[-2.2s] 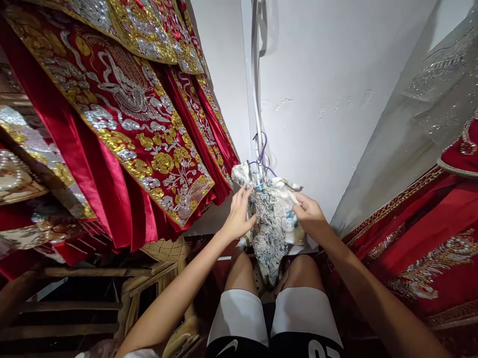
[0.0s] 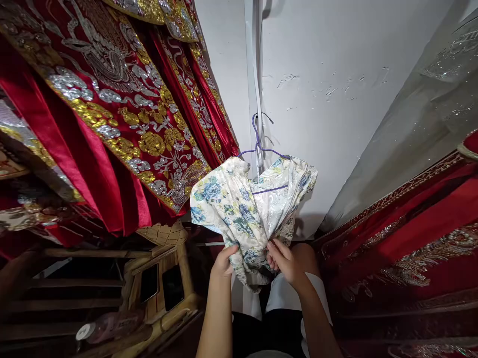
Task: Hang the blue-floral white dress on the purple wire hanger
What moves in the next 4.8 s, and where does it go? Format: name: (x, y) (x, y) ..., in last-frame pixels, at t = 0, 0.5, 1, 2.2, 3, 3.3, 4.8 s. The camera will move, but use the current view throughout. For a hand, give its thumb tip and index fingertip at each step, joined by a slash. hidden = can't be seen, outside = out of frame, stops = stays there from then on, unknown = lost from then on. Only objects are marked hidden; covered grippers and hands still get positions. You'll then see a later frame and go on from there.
blue-floral white dress: (246, 217) (247, 214) (256, 206) (256, 207) (259, 207) (261, 206) (257, 200)
left hand: (248, 238)/(250, 238) (226, 231)/(219, 227) (265, 247)/(267, 246) (266, 252)/(267, 255) (275, 256)/(274, 259) (276, 259)/(275, 261) (196, 194)/(199, 203)
right hand: (266, 242)/(267, 251) (270, 240)/(272, 252) (263, 242)/(263, 253) (262, 207)/(259, 217) (267, 177)/(266, 189) (270, 165)/(267, 177) (264, 216)/(263, 224)

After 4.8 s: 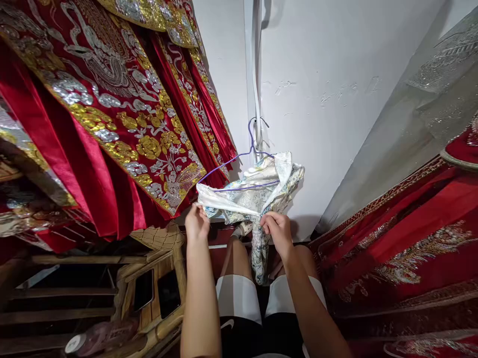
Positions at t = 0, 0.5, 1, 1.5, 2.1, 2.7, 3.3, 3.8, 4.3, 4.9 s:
blue-floral white dress: (255, 202) (263, 226) (274, 265) (266, 244) (254, 227) (261, 232) (276, 213) (267, 213) (259, 213) (259, 213)
purple wire hanger: (250, 167) (250, 167) (250, 167) (250, 167) (250, 167) (279, 173) (264, 157) (260, 156) (257, 156) (208, 186)
left hand: (195, 197)/(197, 206) (227, 222)/(231, 226) (278, 261)/(282, 246) (241, 264)/(237, 266) (200, 218)/(216, 215) (222, 175)/(233, 168) (229, 178)/(233, 179) unknown
right hand: (263, 218)/(261, 226) (281, 240)/(282, 251) (271, 231)/(263, 238) (271, 213)/(256, 210) (286, 196)/(277, 193) (279, 207)/(269, 204) (316, 170)/(315, 163) unknown

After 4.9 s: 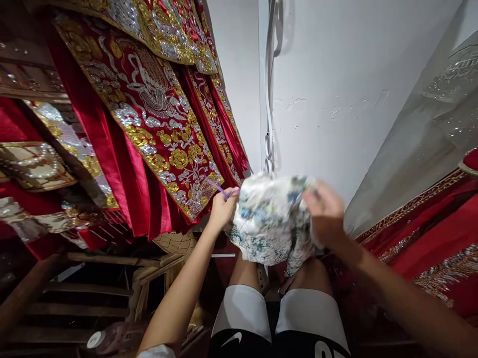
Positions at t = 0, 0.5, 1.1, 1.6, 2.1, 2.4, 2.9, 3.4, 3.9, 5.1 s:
blue-floral white dress: (273, 221) (230, 289) (268, 204) (269, 227) (265, 221) (265, 221) (263, 222) (264, 219) (274, 213) (275, 213)
purple wire hanger: (226, 194) (229, 231) (305, 170) (276, 176) stops
left hand: (238, 189)/(240, 199) (236, 188)/(265, 210) (243, 201)/(259, 204) (266, 249)/(253, 235) (283, 261)/(275, 245) (280, 262)/(274, 246) (250, 252)/(243, 248) (279, 261)/(278, 270) (282, 258)/(279, 261) (221, 213)/(222, 214)
right hand: (309, 196)/(295, 196) (272, 244)/(268, 208) (313, 197)/(323, 181) (294, 226)/(301, 204) (282, 248)/(289, 254) (291, 247)/(293, 256) (288, 250)/(286, 256) (287, 220)/(286, 226) (286, 188)/(287, 193) (284, 225)/(287, 235)

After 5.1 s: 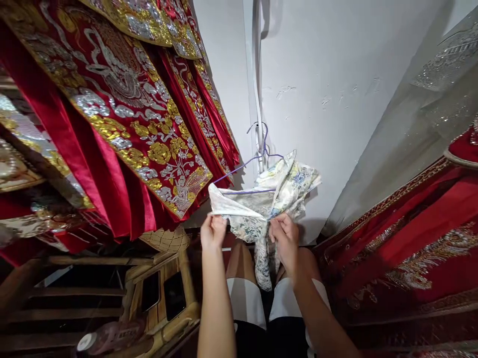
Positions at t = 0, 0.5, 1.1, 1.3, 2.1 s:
blue-floral white dress: (265, 207) (271, 251) (270, 245) (273, 233) (266, 230)
purple wire hanger: (260, 169) (260, 169) (260, 169) (260, 169) (278, 173)
left hand: (211, 210)/(213, 210) (246, 226)/(252, 231) (263, 242)/(260, 238) (267, 251)/(254, 255) (221, 207)/(219, 214)
right hand: (274, 219)/(277, 228) (301, 233)/(303, 239) (270, 229)/(272, 229) (277, 189)/(275, 187) (296, 200)/(299, 203)

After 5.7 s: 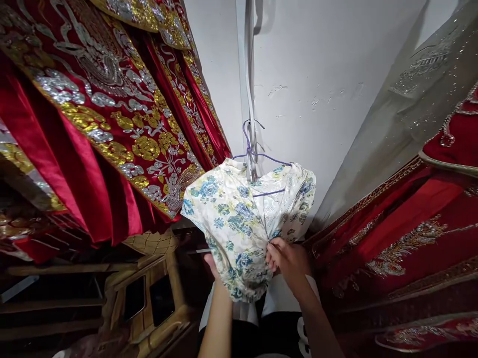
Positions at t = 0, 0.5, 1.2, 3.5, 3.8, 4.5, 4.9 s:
blue-floral white dress: (246, 224) (248, 217) (252, 208) hidden (264, 248) (261, 224) (261, 229)
purple wire hanger: (252, 169) (252, 169) (252, 169) (252, 169) (252, 169) (252, 169) (265, 170)
left hand: (235, 249)/(249, 239) (233, 244)/(221, 240) (269, 255)/(265, 260) (231, 220)/(244, 216) (246, 261)/(233, 267) (211, 224)/(214, 220) (228, 179)/(234, 181)
right hand: (267, 243)/(269, 253) (269, 246)/(270, 260) (266, 191)/(266, 200) unknown

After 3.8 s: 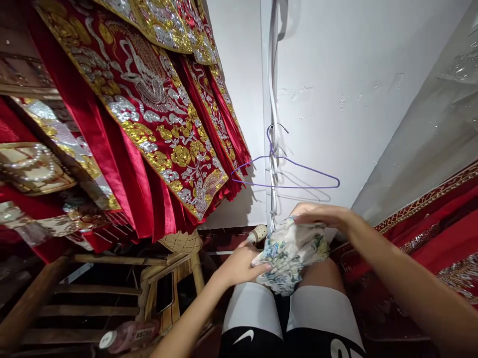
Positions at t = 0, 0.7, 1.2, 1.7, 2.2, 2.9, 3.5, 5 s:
blue-floral white dress: (290, 254) (284, 228) (285, 234) (286, 211) (279, 218) (280, 219) (232, 295) (271, 217)
purple wire hanger: (278, 171) (278, 171) (298, 170) (277, 158) (274, 160) (235, 183) (241, 224) (280, 174)
left hand: (270, 265)/(257, 270) (234, 225)/(236, 221) (251, 182)/(256, 183) unknown
right hand: (289, 219)/(298, 223) (323, 189)/(321, 193) (322, 198)/(322, 174) (336, 168)/(333, 176) (331, 194)/(307, 192) (300, 185)/(285, 183) (283, 245)/(279, 211) (291, 254)/(288, 244)

